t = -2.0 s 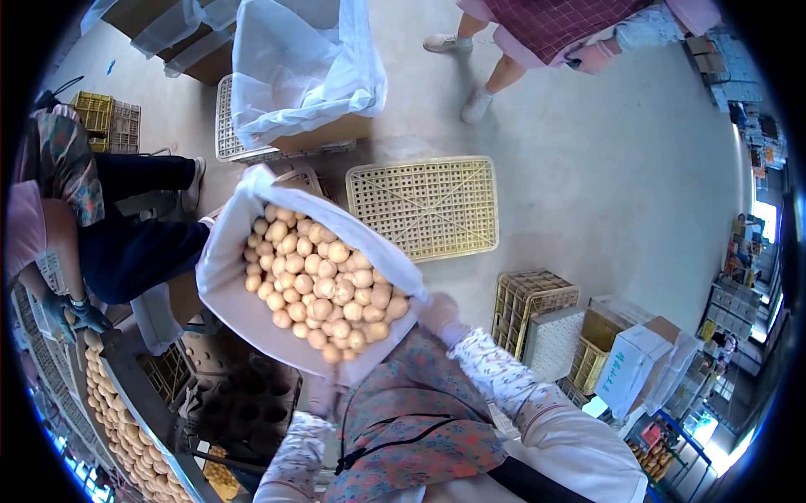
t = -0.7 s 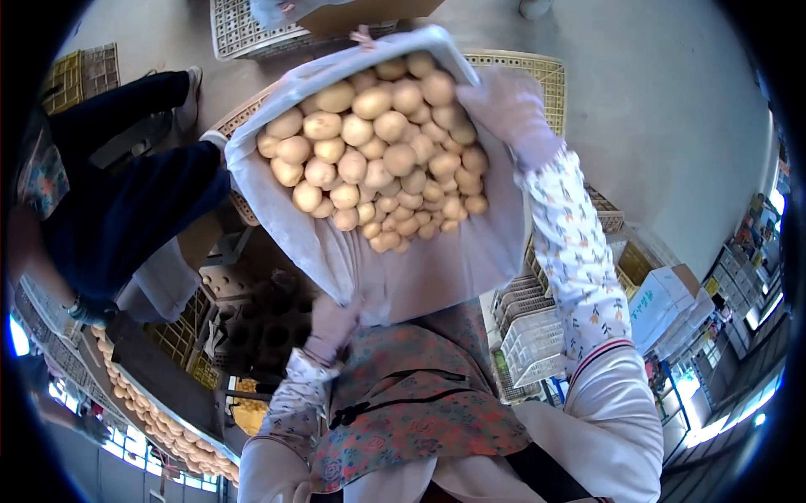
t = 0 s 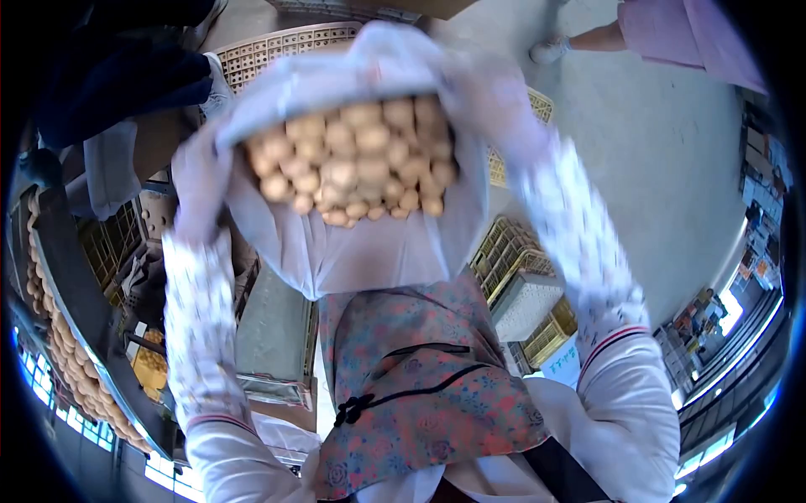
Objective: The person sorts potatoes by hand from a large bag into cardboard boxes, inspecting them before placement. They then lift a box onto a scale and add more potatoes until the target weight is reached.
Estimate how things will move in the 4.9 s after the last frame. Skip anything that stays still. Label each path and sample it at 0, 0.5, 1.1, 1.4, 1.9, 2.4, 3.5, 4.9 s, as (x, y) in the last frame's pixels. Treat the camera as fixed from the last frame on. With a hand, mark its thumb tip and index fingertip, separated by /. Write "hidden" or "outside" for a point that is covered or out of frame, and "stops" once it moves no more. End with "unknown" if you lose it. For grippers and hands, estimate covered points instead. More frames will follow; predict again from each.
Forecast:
white-lined cardboard box of potatoes: (353, 163) (351, 168) (365, 149) stops
left hand: (225, 127)/(230, 106) (230, 131)/(226, 101) (272, 46)/(250, 48) (269, 48)/(250, 45) (273, 42)/(257, 48) (271, 49)/(253, 47) (269, 43)/(264, 34) (264, 49)/(249, 44)
right hand: (439, 67)/(421, 44) (413, 41)/(404, 23) (425, 6)/outside (336, 80)/(338, 42) (335, 202)/(335, 178) (284, 179)/(276, 152) (342, 126)/(353, 114) (309, 155)/(317, 124)

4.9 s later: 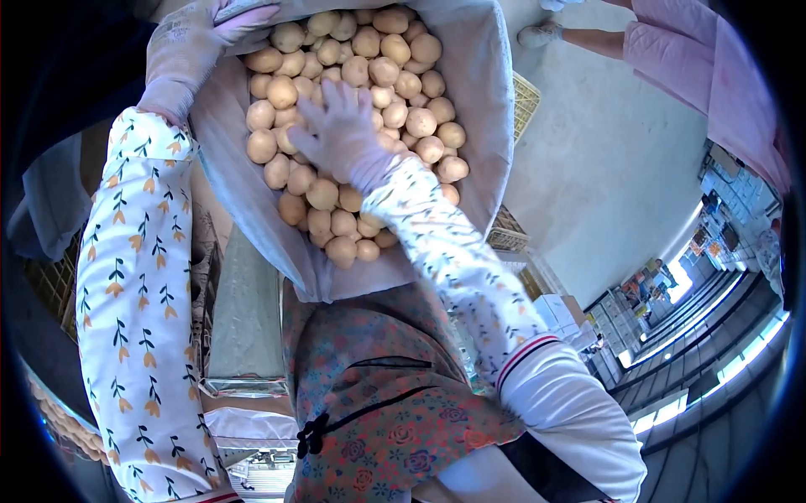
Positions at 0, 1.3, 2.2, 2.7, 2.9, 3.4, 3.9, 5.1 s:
single potato: hidden (397, 177) (453, 219) (459, 251) (476, 249) (493, 446) (485, 488) (604, 447)
left hand: (252, 17)/(227, 7) (270, 14)/(229, 21) (276, 81)/(244, 38) (354, 209)/(349, 197) (367, 247)/(353, 229) (408, 395)/(390, 376) (470, 486)/(472, 489) (601, 445)/(611, 436)
right hand: (306, 158)/(315, 119) (382, 198)/(377, 167) (452, 197)/(433, 200) (458, 256)/(443, 236) (483, 240)/(462, 229) (487, 460)/(489, 434) (474, 494)/(486, 502) (594, 448)/(616, 463)

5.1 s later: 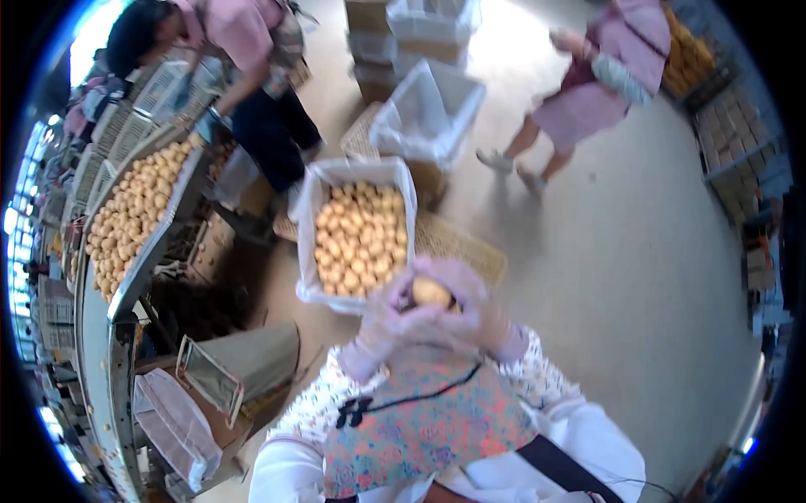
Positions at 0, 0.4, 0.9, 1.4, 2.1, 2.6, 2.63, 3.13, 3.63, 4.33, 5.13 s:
white-lined cardboard box of potatoes: (358, 234) (358, 234) (358, 234) (358, 234) (358, 234) (362, 233) (364, 230) (384, 243) (354, 246) (354, 286) (355, 279)
single potato: (431, 293) (449, 271) (430, 243) (355, 197) (369, 273) (368, 268) (368, 269) (553, 455) hidden hidden hidden
left hand: (436, 305)/(426, 264) (439, 270)/(440, 254) (421, 247)/(420, 224) (354, 212)/(348, 185) (317, 183)/(311, 165) (330, 171)/(325, 165) (333, 169)/(329, 164) (380, 256)/(376, 251) (304, 197)/(306, 197) (286, 258)/(285, 261) (332, 202)/(340, 198)
right hand: (427, 310)/(425, 265) (443, 299)/(436, 244) (428, 267)/(415, 215) (365, 212)/(360, 176) (370, 265)/(371, 267) (373, 266)/(370, 264) (367, 270)/(366, 265) (558, 459)/(556, 453) (359, 309)/(360, 310) (374, 318)/(377, 322) (387, 289)/(398, 285)

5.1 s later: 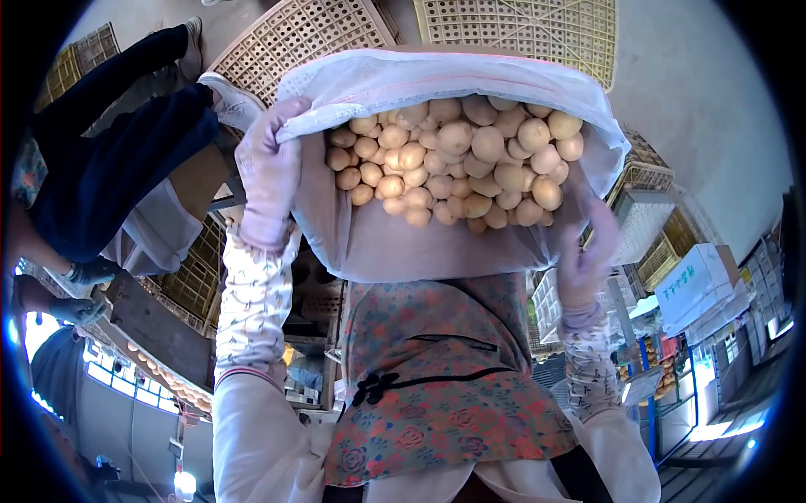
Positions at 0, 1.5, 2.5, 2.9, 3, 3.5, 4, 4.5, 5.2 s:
white-lined cardboard box of potatoes: (447, 166) (442, 171) (518, 214) (616, 264) (625, 267) (653, 251) (666, 292) stops
left hand: (292, 129)/(296, 102) (304, 75)/(313, 79) (522, 49)/(528, 69) (709, 202)/(699, 205) (711, 221)/(701, 223) (685, 238)/(679, 235) (714, 283)/(706, 272) (716, 269)/(716, 256) (726, 290)/(723, 279)
right hand: (559, 225)/(573, 202) (598, 151)/(593, 146) (587, 236)/(582, 227) (570, 309)/(564, 301) (567, 313)/(562, 305) (590, 307)/(582, 299) (604, 306)/(599, 296) (622, 322)/(614, 314) (626, 350)/(610, 342)

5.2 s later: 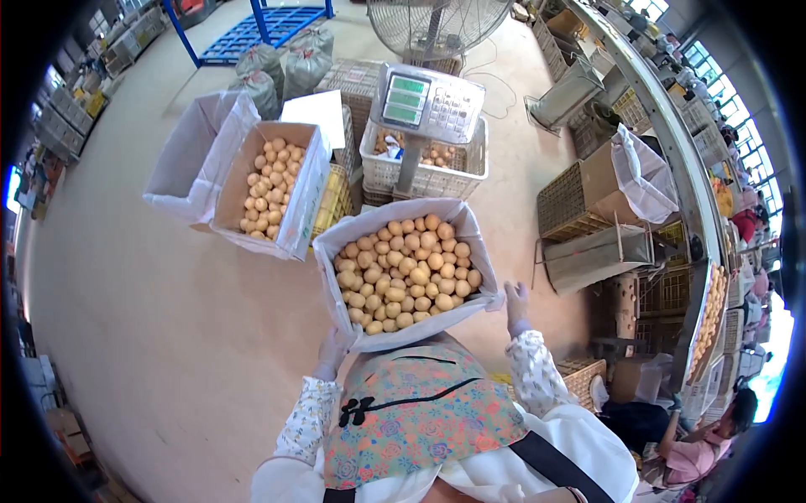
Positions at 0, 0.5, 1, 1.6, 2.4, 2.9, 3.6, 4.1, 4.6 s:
small handful of potatoes: hidden hidden hidden (375, 289) (395, 304) (382, 308) (170, 153) hidden hidden
left hand: (347, 333)/(344, 329) (304, 365)/(306, 368) (313, 332)/(311, 327) (375, 271)/(389, 284) (393, 292)/(406, 298) (377, 293)/(395, 295) (176, 158)/(172, 152) (308, 274)/(314, 257) (406, 288)/(421, 267)
right hand: (506, 283)/(513, 281) (497, 297)/(502, 285) (425, 272)/(435, 239) (379, 276)/(384, 268) (408, 288)/(408, 279) (418, 243)/(430, 239) (265, 212)/(272, 193) (343, 316)/(348, 310) (437, 273)/(440, 254)

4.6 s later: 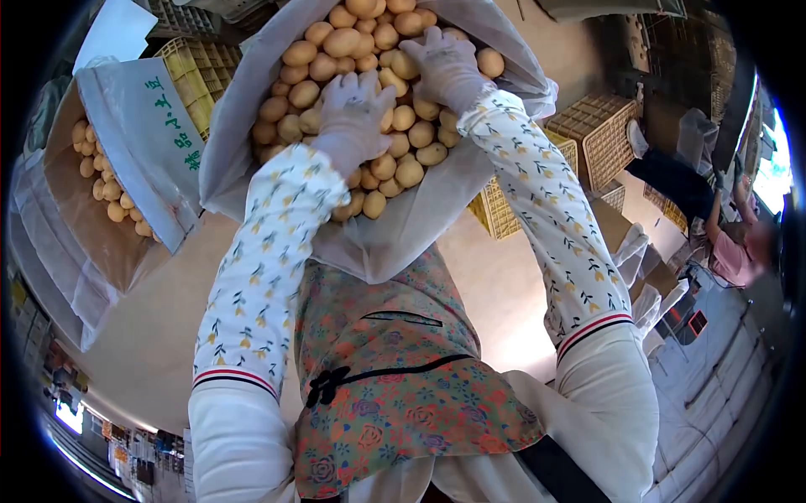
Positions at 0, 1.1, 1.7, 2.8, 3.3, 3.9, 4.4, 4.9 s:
large handful of potatoes: hidden (285, 267) (287, 285) (276, 250) (298, 260) (316, 274) (302, 320) (93, 392)
left hand: (385, 139)/(388, 89) (247, 274)/(310, 242) (264, 289)/(316, 257) (238, 250)/(281, 213) (241, 260)/(295, 234) (276, 281)/(332, 238) (253, 316)/(315, 270) (92, 391)/(81, 344)
right hand: (421, 80)/(407, 46) (352, 157)/(352, 130) (345, 120)/(350, 88) (347, 186)/(357, 146) (352, 178)/(351, 151) (386, 55)/(385, 35) (314, 322)/(305, 267) unknown

